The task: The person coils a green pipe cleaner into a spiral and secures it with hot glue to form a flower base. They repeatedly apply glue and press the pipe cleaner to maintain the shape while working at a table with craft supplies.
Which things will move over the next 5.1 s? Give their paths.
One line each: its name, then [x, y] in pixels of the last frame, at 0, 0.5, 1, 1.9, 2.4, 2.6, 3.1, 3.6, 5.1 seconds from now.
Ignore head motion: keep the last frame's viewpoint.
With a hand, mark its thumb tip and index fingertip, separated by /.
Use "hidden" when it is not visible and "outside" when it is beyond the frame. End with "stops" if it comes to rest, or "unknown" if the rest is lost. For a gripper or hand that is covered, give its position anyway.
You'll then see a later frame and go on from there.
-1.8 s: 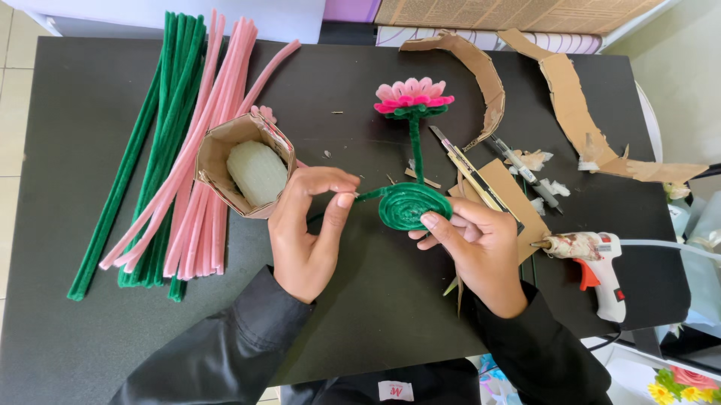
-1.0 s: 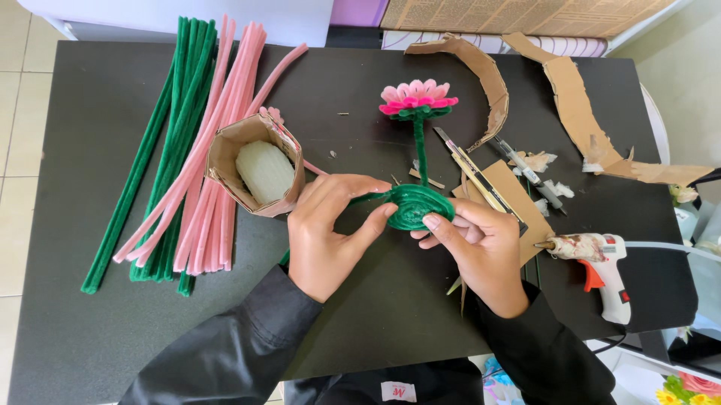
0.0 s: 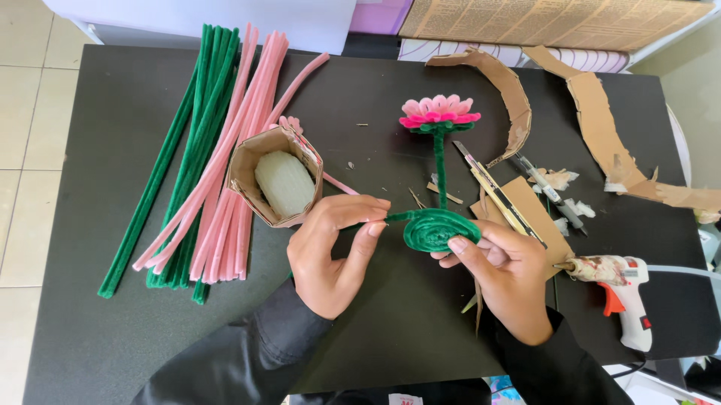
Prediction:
green pipe cleaner spiral: [440, 231] [439, 231] [435, 231] [434, 228] [431, 231] [435, 229] [436, 238] [432, 239] [432, 245]
left hand: [373, 219]/[376, 217] [387, 219]/[399, 211] [407, 221]/[405, 213] [408, 225]/[410, 213] [405, 224]/[409, 208] [409, 229]/[411, 209] [417, 244]/[410, 200] [418, 241]/[414, 202] [423, 242]/[425, 220]
right hand: [454, 242]/[446, 236] [454, 243]/[444, 237] [449, 245]/[441, 235] [440, 245]/[437, 230] [453, 241]/[441, 234] [456, 234]/[457, 221] [459, 240]/[462, 239] [447, 248]/[460, 237] [434, 243]/[436, 210]

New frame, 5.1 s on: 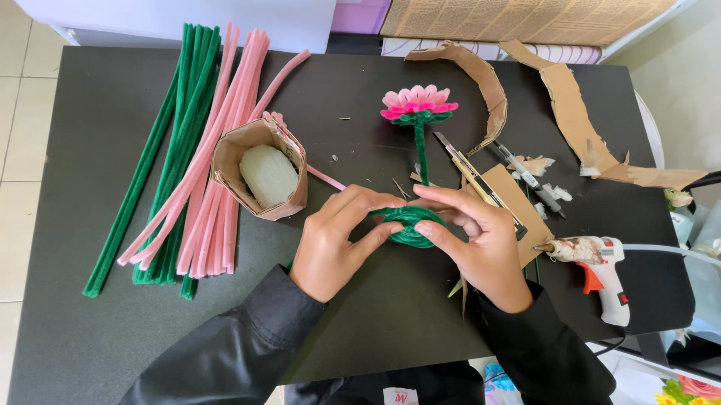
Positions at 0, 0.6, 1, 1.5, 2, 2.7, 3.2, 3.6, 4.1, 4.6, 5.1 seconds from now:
green pipe cleaner spiral: [412, 226] [415, 237] [430, 234] [451, 225] [492, 217] [458, 223] [463, 215] [473, 220] [462, 225] [462, 220] [458, 224]
left hand: [403, 223]/[403, 201] [406, 236]/[406, 205] [409, 234]/[404, 188] [389, 211]/[404, 219] [481, 216]/[476, 182] [450, 201]/[444, 192] [444, 207]/[442, 193] [454, 215]/[450, 192] [448, 210]/[447, 192] [443, 218]/[444, 187] [449, 213]/[451, 193]
right hand: [414, 225]/[415, 193] [422, 225]/[416, 206] [431, 222]/[433, 209] [460, 204]/[466, 193] [501, 196]/[514, 183] [462, 208]/[459, 192] [476, 200]/[482, 163] [476, 197]/[480, 186] [466, 205]/[468, 195] [469, 198]/[471, 187] [471, 196]/[466, 187]

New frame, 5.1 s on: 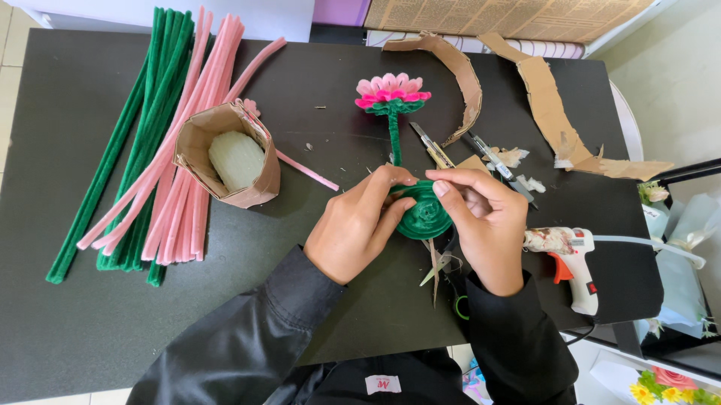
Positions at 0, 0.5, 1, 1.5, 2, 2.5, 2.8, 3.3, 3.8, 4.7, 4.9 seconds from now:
right hand: [437, 182]/[432, 174] [429, 189]/[425, 182] [430, 193]/[425, 182] [440, 180]/[433, 171] [448, 180]/[440, 171] [439, 186]/[434, 176] [439, 183]/[435, 175] [435, 188]/[429, 181] [434, 190]/[429, 179] [426, 188]/[432, 153] [426, 191]/[422, 175]

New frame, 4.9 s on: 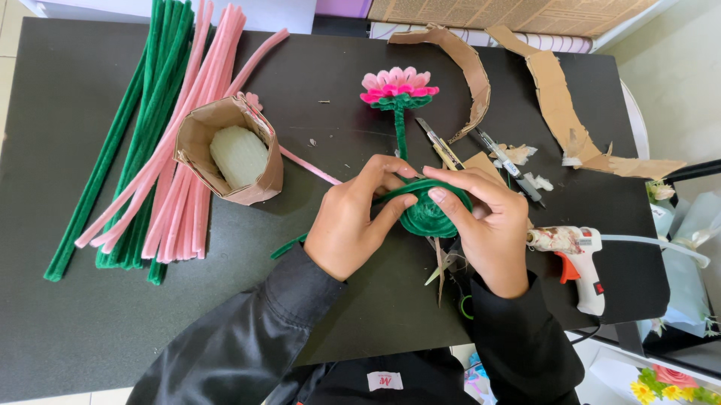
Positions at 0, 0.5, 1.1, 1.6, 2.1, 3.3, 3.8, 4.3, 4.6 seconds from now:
green pipe cleaner spiral: [430, 209] [430, 211] [417, 213] [406, 227] [417, 221] [432, 215] [413, 219] [406, 228] [416, 220]
left hand: [412, 198]/[409, 176] [416, 193]/[421, 174] [407, 190]/[412, 182] [406, 203]/[415, 185] [406, 189]/[406, 183] [418, 209]/[411, 192] [416, 200]/[412, 175] [418, 210]/[424, 176] [412, 228]/[410, 174]
right hand: [433, 190]/[430, 174] [447, 181]/[433, 183] [426, 195]/[419, 177] [412, 218]/[410, 227] [433, 195]/[413, 210] [437, 188]/[431, 188] [425, 191]/[418, 191] [426, 208]/[410, 217] [436, 195]/[420, 205]

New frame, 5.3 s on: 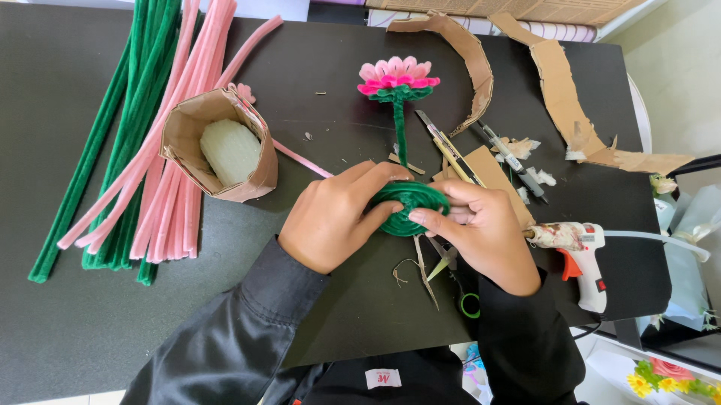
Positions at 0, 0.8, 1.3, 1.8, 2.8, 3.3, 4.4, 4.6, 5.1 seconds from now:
green pipe cleaner spiral: [408, 209] [409, 204] [410, 203] [416, 199] [408, 208] [422, 196] [411, 201] stops
left hand: [399, 203]/[408, 173] [398, 179]/[402, 172] [398, 181]/[398, 177] [406, 193]/[396, 176] [409, 197]/[402, 181] [397, 220]/[402, 183] [409, 209]/[402, 170] [401, 206]/[398, 168] [395, 206]/[391, 168]
right hand: [418, 216]/[414, 197] [423, 211]/[415, 196] [424, 206]/[417, 193] [427, 200]/[423, 189] [423, 199]/[416, 183] [444, 184]/[437, 174] [443, 181]/[426, 174] [452, 180]/[436, 180] [447, 182]/[448, 168]

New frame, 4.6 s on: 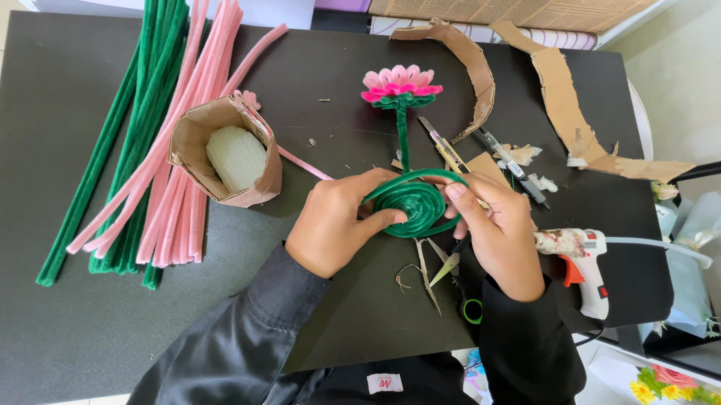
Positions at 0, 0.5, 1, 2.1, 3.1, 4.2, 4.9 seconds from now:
left hand: [405, 212]/[402, 175] [399, 212]/[395, 174] [407, 221]/[397, 183] [398, 212]/[387, 175] [400, 186]/[368, 116] [397, 179]/[400, 169] [399, 187]/[394, 186]
right hand: [455, 187]/[439, 186] [450, 188]/[451, 175] [449, 180]/[456, 169] [426, 194]/[433, 177] [431, 193]/[440, 161] [448, 197]/[452, 174] [440, 200]/[444, 178]

